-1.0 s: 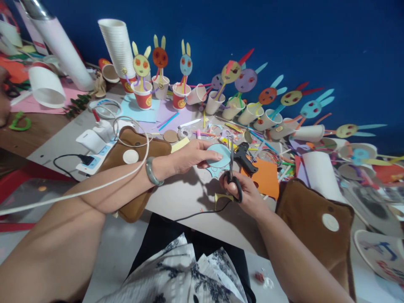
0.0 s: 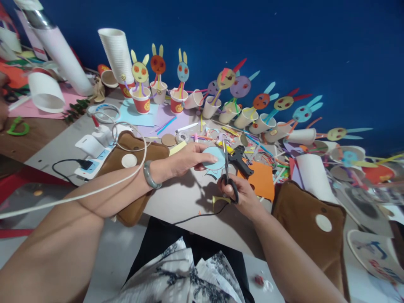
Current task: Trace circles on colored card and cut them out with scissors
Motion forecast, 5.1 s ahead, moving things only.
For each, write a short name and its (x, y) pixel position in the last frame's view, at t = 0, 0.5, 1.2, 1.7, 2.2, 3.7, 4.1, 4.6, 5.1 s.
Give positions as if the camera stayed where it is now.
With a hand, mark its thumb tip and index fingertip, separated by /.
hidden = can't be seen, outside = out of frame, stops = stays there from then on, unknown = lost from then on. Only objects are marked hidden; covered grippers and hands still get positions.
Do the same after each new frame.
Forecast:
light blue card circle: (213, 158) (212, 156) (212, 156) (212, 155) (210, 154) (209, 149) (209, 148) (211, 152) (213, 158)
left hand: (220, 160)/(211, 163) (219, 160)/(211, 160) (218, 159)/(210, 160) (218, 157)/(207, 158) (216, 156)/(208, 158) (213, 153)/(205, 155) (213, 152)/(205, 154) (215, 156)/(206, 158) (217, 162)/(210, 164)

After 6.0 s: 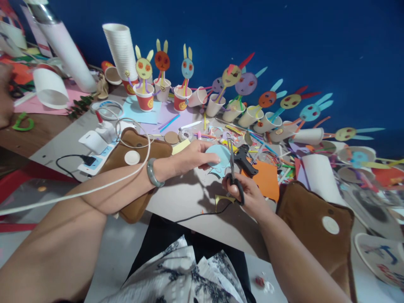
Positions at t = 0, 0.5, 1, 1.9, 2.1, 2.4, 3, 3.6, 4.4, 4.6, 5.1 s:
light blue card circle: (217, 156) (217, 156) (218, 155) (217, 155) (217, 155) (216, 154) (215, 152) (215, 151) (215, 150) stops
left hand: (221, 160)/(215, 162) (221, 160)/(213, 162) (222, 160)/(214, 161) (221, 159)/(214, 161) (221, 159)/(215, 161) (221, 158)/(213, 160) (219, 157)/(214, 159) (219, 157)/(215, 157) (218, 155)/(214, 155) (216, 154)/(215, 155) (214, 153)/(210, 153)

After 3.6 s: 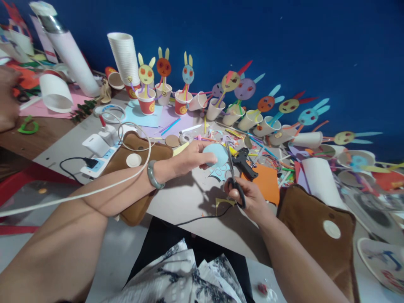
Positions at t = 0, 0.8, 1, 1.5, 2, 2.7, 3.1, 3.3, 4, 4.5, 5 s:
black-handled scissors: (234, 177) (233, 177) (233, 177) (233, 177) (233, 177) (233, 177) (248, 169) (248, 179) (244, 190) (257, 172) (235, 176)
light blue card circle: (215, 155) (215, 153) (214, 153) (213, 151) (213, 151) (214, 150) (213, 147) (215, 145) (218, 148) (214, 152) (218, 155)
left hand: (219, 160)/(215, 160) (217, 159)/(214, 158) (216, 158)/(215, 158) (214, 156)/(210, 156) (214, 156)/(209, 156) (213, 156)/(208, 157) (214, 151)/(211, 152) (211, 146)/(213, 148) (213, 148)/(212, 150) (217, 155)/(219, 147) (220, 159)/(219, 156)
right hand: (227, 190)/(229, 194) (226, 189)/(229, 194) (226, 188)/(229, 194) (226, 188)/(229, 194) (226, 188)/(230, 194) (225, 187)/(231, 194) (239, 182)/(237, 189) (236, 191)/(239, 188) (234, 187)/(244, 191) (243, 184)/(240, 183) (230, 187)/(228, 189)

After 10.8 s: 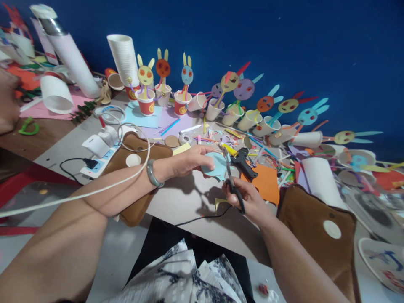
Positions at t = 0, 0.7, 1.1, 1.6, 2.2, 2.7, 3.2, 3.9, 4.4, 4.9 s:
black-handled scissors: (231, 180) (230, 180) (230, 178) (230, 178) (231, 179) (252, 168) (247, 171) (242, 172) (248, 167) (251, 169)
light blue card circle: (214, 164) (214, 164) (214, 164) (214, 163) (214, 162) (215, 157) (215, 157) (218, 157) (224, 169) (224, 174)
left hand: (217, 169)/(219, 165) (216, 169)/(218, 165) (217, 167)/(219, 164) (216, 168)/(219, 164) (216, 167)/(217, 163) (218, 160)/(219, 156) (218, 160)/(218, 155) (223, 158)/(221, 157) (224, 174)/(223, 171) (226, 156)/(220, 173)
right hand: (222, 195)/(228, 196) (223, 195)/(228, 196) (222, 194)/(230, 196) (222, 195)/(230, 197) (223, 195)/(231, 196) (246, 180)/(239, 189) (244, 181)/(233, 185) (239, 181)/(228, 189) (229, 176)/(230, 181) (230, 177)/(234, 182)

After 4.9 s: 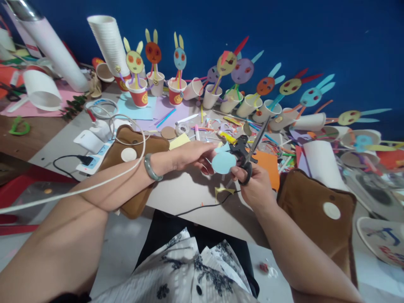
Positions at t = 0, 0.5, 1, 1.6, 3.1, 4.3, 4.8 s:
black-handled scissors: (250, 156) (243, 158) (237, 162) (230, 166) (229, 165) (230, 164) (238, 166)
light blue card circle: (223, 162) (218, 171) (214, 152) (212, 144) (213, 144) (213, 144) (213, 140)
left hand: (224, 144)/(219, 162) (222, 178)/(214, 172) (219, 161)/(220, 153) (218, 150)/(220, 145) (223, 150)/(221, 149) (223, 150)/(221, 148) (221, 145)/(219, 145)

